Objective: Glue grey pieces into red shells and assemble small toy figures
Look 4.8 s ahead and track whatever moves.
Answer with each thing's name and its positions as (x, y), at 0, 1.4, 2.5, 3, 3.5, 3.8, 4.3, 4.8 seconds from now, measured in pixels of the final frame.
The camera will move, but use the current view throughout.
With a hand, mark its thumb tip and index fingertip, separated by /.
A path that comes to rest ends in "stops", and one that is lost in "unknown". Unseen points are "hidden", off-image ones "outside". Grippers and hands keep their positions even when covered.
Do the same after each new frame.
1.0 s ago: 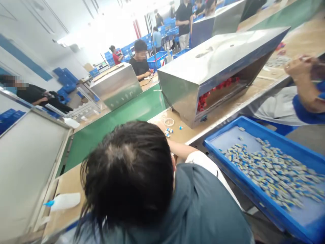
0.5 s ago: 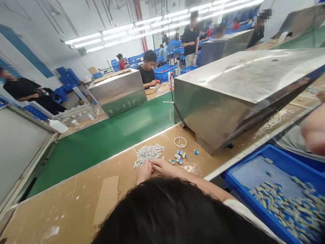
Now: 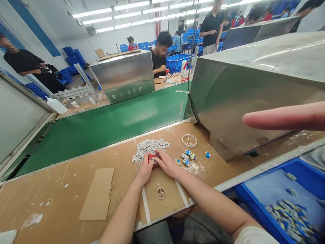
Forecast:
red toy shell: (151, 157) (154, 156) (157, 157) (155, 155) (155, 156) (156, 152) (158, 155) (158, 157)
left hand: (153, 159)/(154, 156) (157, 161)/(156, 154) (158, 162)/(159, 154) (156, 159)/(158, 150) (157, 161)/(159, 153) (157, 156)/(157, 149) (158, 159)/(159, 152) (158, 160)/(159, 154)
right hand: (154, 159)/(151, 153) (160, 160)/(151, 151) (162, 160)/(156, 147) (162, 158)/(154, 148) (160, 159)/(155, 154) (159, 157)/(155, 146) (161, 161)/(154, 148) (160, 163)/(152, 150)

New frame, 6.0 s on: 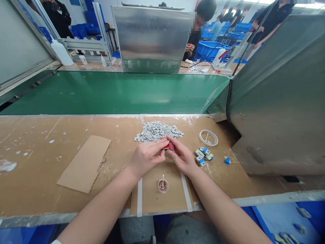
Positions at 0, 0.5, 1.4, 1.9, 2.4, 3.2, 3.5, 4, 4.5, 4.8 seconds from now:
red toy shell: (169, 146) (167, 146) (165, 142) (161, 146) (160, 146) (160, 147) (161, 147) (153, 140) (159, 146) (161, 149)
thin glue applicator stick: (163, 181) (163, 181) (163, 181) (163, 181) (163, 181) (163, 181) (163, 181) (163, 181) (173, 156) (171, 147)
left hand: (161, 149)/(170, 143) (161, 149)/(170, 143) (165, 147)/(166, 138) (161, 140)/(166, 139) (161, 138)/(164, 143) (161, 139)/(159, 148) (163, 138)/(162, 146) (152, 127)/(157, 136) (159, 131)/(162, 144) (164, 134)/(164, 145)
right hand: (168, 151)/(166, 136) (167, 151)/(165, 136) (169, 146)/(163, 139) (164, 147)/(164, 151) (162, 147)/(164, 154) (160, 149)/(164, 155) (161, 148)/(166, 154) (160, 182)/(172, 179) (177, 151)/(185, 160) (175, 145)/(180, 155)

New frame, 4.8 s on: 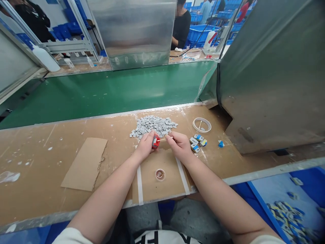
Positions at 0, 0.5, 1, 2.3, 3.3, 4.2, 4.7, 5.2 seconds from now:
thin glue applicator stick: (164, 139) (161, 142) (162, 140) (161, 169) (162, 140) (165, 138) (162, 140) (163, 167)
right hand: (166, 136)/(173, 145) (163, 140)/(173, 148) (164, 137)/(174, 147) (161, 168)/(172, 166) (166, 134)/(172, 145) (167, 134)/(175, 144) (166, 135)/(172, 146) (160, 162)/(175, 163)

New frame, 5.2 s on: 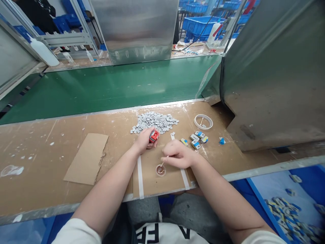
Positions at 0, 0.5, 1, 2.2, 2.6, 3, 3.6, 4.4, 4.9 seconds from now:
red toy shell: (154, 136) (150, 133) (151, 131) (156, 133) (160, 136) (160, 136) (153, 132) (157, 154) (158, 157)
thin glue applicator stick: (164, 163) (161, 169) stops
blue, yellow and grey toy head piece: (184, 142) (184, 142) (171, 133) (158, 132) (163, 140) (163, 140) (155, 127) (158, 145) (159, 148)
left hand: (156, 124)/(159, 136) (151, 121)/(155, 131) (148, 119)/(156, 128) (151, 125)/(157, 128) (160, 132)/(161, 136) (160, 132)/(162, 136) (155, 130)/(153, 125) (165, 160)/(147, 151) (166, 163)/(147, 153)
right hand: (161, 158)/(176, 160) (183, 141)/(187, 140) (170, 134)/(170, 128) (161, 119)/(152, 126) (166, 118)/(156, 123) (166, 117)/(158, 121) (153, 140)/(156, 127) (157, 157)/(168, 151) (157, 162)/(170, 153)

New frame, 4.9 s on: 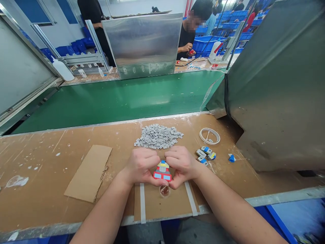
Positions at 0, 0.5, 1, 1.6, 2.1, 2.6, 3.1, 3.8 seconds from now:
red toy shell: (162, 176) (165, 188) (165, 188) (165, 185) (165, 185) (165, 184) (164, 183) (162, 178)
blue, yellow and grey toy head piece: (163, 166) (166, 176) (165, 176) (165, 173) (165, 173) (165, 173) (164, 171) (162, 168)
left hand: (170, 184)/(151, 170) (176, 198)/(153, 178) (175, 198)/(152, 179) (175, 196)/(152, 177) (174, 193)/(151, 177) (174, 193)/(152, 177) (174, 189)/(151, 176) (169, 186)/(149, 174)
right hand: (161, 181)/(175, 171) (165, 190)/(179, 179) (166, 191)/(179, 179) (163, 191)/(178, 177) (164, 188)/(178, 177) (164, 186)/(178, 177) (163, 186)/(178, 176) (160, 187)/(174, 172)

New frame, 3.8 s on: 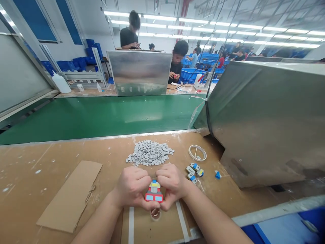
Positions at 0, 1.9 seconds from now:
red toy shell: (154, 197) (151, 114)
blue, yellow and grey toy head piece: (154, 186) (148, 113)
left hand: (161, 204)/(142, 192) (150, 160)/(145, 166)
right hand: (152, 208)/(166, 190) (149, 115)/(153, 113)

